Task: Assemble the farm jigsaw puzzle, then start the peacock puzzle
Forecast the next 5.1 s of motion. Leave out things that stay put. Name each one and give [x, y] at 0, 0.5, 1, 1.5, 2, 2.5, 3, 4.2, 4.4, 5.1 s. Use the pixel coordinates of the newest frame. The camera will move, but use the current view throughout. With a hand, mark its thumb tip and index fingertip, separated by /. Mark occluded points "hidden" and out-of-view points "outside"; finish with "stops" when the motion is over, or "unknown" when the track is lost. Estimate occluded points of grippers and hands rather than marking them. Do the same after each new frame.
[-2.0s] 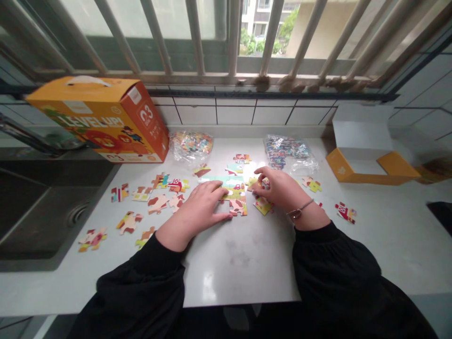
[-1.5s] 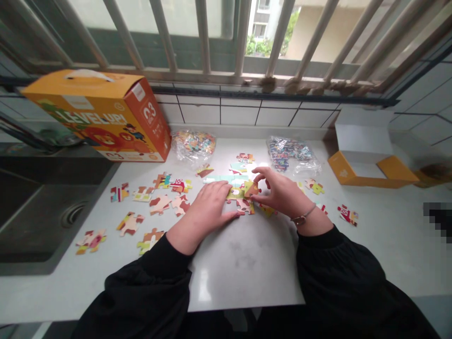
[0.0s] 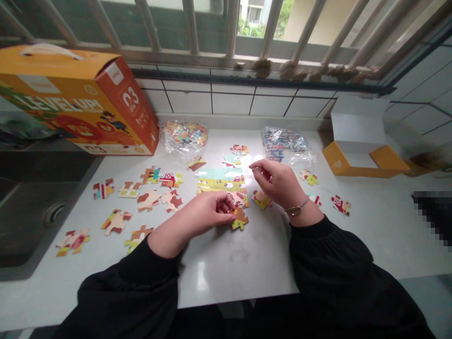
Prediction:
yellow and brown puzzle piece: [239, 218] [233, 222] [234, 184] [253, 166] stops
white fence puzzle piece: [129, 189] [129, 189] [129, 189] [129, 189] [129, 189] [129, 189] [129, 189] [124, 194] [123, 195] [219, 210]
green and dark brown puzzle piece: [196, 164] [196, 164] [196, 164] [196, 164] [196, 164] [196, 164] [191, 166] [186, 170] stops
left hand: [236, 220]/[232, 214] [231, 217]/[231, 216] [230, 189]/[226, 186] [219, 193]/[218, 195] [200, 181]/[198, 165] [186, 174]/[185, 173] [188, 171]/[185, 173] unknown
right hand: [255, 171]/[250, 170] [262, 167]/[257, 167] [238, 186]/[238, 182] [259, 167]/[261, 163] [256, 168]/[257, 169] [256, 168]/[257, 170] [255, 169]/[257, 171] [300, 256]/[298, 246] [300, 260]/[297, 252] [255, 208]/[250, 207]

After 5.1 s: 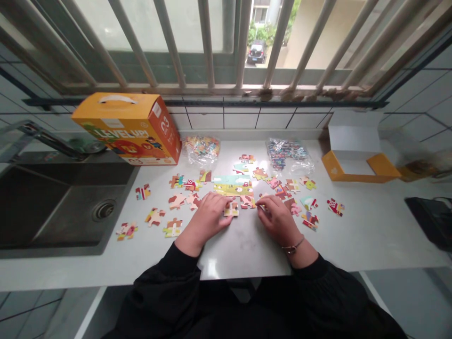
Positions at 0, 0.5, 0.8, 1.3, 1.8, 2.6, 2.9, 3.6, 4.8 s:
white fence puzzle piece: [232, 209] [227, 210] [227, 210] [232, 212] [233, 207] [226, 232] [230, 237] stops
pink brown-spotted cow puzzle piece: [193, 201] [193, 201] [193, 201] [193, 201] [193, 201] [193, 201] [193, 201] [193, 204] [201, 213]
left hand: [229, 215]/[233, 204] [211, 215]/[213, 205] [189, 215]/[189, 205] [227, 218]/[230, 209] [230, 214]/[229, 204] [225, 242]/[222, 231] [201, 215]/[199, 210] [195, 207]/[184, 202] [151, 205]/[154, 203]

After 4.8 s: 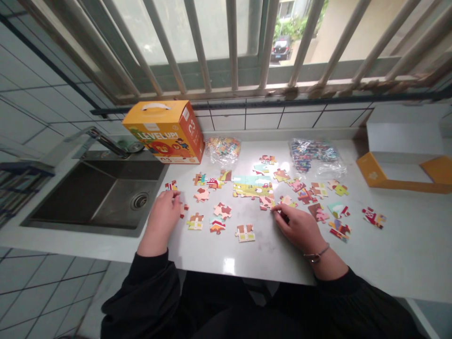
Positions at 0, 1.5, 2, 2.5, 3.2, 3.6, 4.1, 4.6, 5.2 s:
cow puzzle piece with yellow edge: [182, 209] [266, 213] [268, 213] stops
pink brown-spotted cow puzzle piece: [222, 211] [222, 211] [222, 211] [222, 211] [222, 211] [222, 211] [222, 211] [223, 210] [237, 215]
left hand: [178, 197]/[180, 196] [267, 216]/[274, 205] [262, 223]/[262, 210] [266, 225]/[263, 220] [266, 222]/[269, 212] [265, 222]/[268, 210] [265, 221]/[269, 211] [226, 213]/[223, 201] [235, 213]/[232, 208]
right hand: [276, 214]/[274, 213] [273, 222]/[270, 212] [277, 216]/[274, 214] [277, 217]/[272, 214] [276, 216]/[273, 216] [275, 217]/[270, 210] [274, 217]/[270, 211] [274, 217]/[271, 212] [284, 213]/[280, 207]

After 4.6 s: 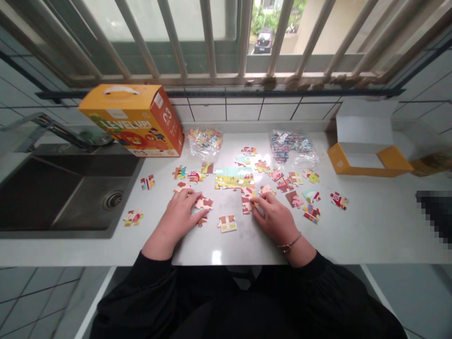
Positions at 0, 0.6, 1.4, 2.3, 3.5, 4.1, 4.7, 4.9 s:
pink brown-spotted cow puzzle piece: [203, 203] [218, 207] [249, 219] [232, 204] [210, 201] stops
pink cow puzzle piece with brown patch: [182, 187] [182, 187] [182, 187] [182, 187] [182, 187] [181, 189] [239, 206] [239, 206]
left hand: [207, 207]/[203, 195] [216, 205]/[213, 201] [247, 217]/[240, 216] [232, 207]/[223, 203] [202, 202]/[199, 199] [186, 193]/[174, 190] [236, 207]/[229, 207] [235, 207]/[229, 206]
right hand: [254, 207]/[251, 202] [262, 202]/[259, 197] [254, 225]/[253, 210] [257, 222]/[255, 214] [259, 219]/[256, 218] stops

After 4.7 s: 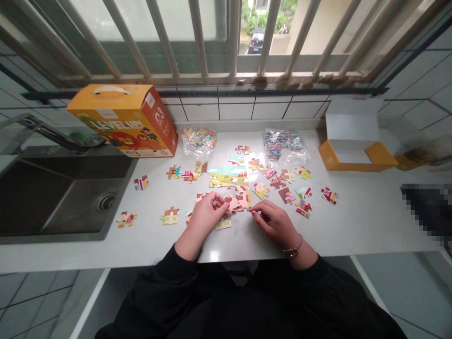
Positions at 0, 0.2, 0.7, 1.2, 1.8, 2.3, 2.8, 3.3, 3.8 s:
white fence puzzle piece: [224, 222] [224, 222] [224, 222] [224, 222] [229, 233] [230, 233] [239, 231] [245, 225] [248, 225]
left hand: [230, 205]/[223, 205] [229, 205]/[224, 204] [230, 207]/[228, 205] [230, 213]/[232, 210] [227, 244]/[233, 237] [227, 241]/[230, 228] [236, 237]/[237, 228] [239, 233]/[237, 223] [239, 230]/[239, 224]
right hand: [254, 213]/[251, 214] [255, 213]/[251, 214] [254, 213]/[252, 214] [251, 215]/[246, 208] [246, 220]/[238, 206] [246, 232]/[242, 223] [246, 238]/[246, 225] [253, 232]/[253, 221] [249, 235]/[258, 226]

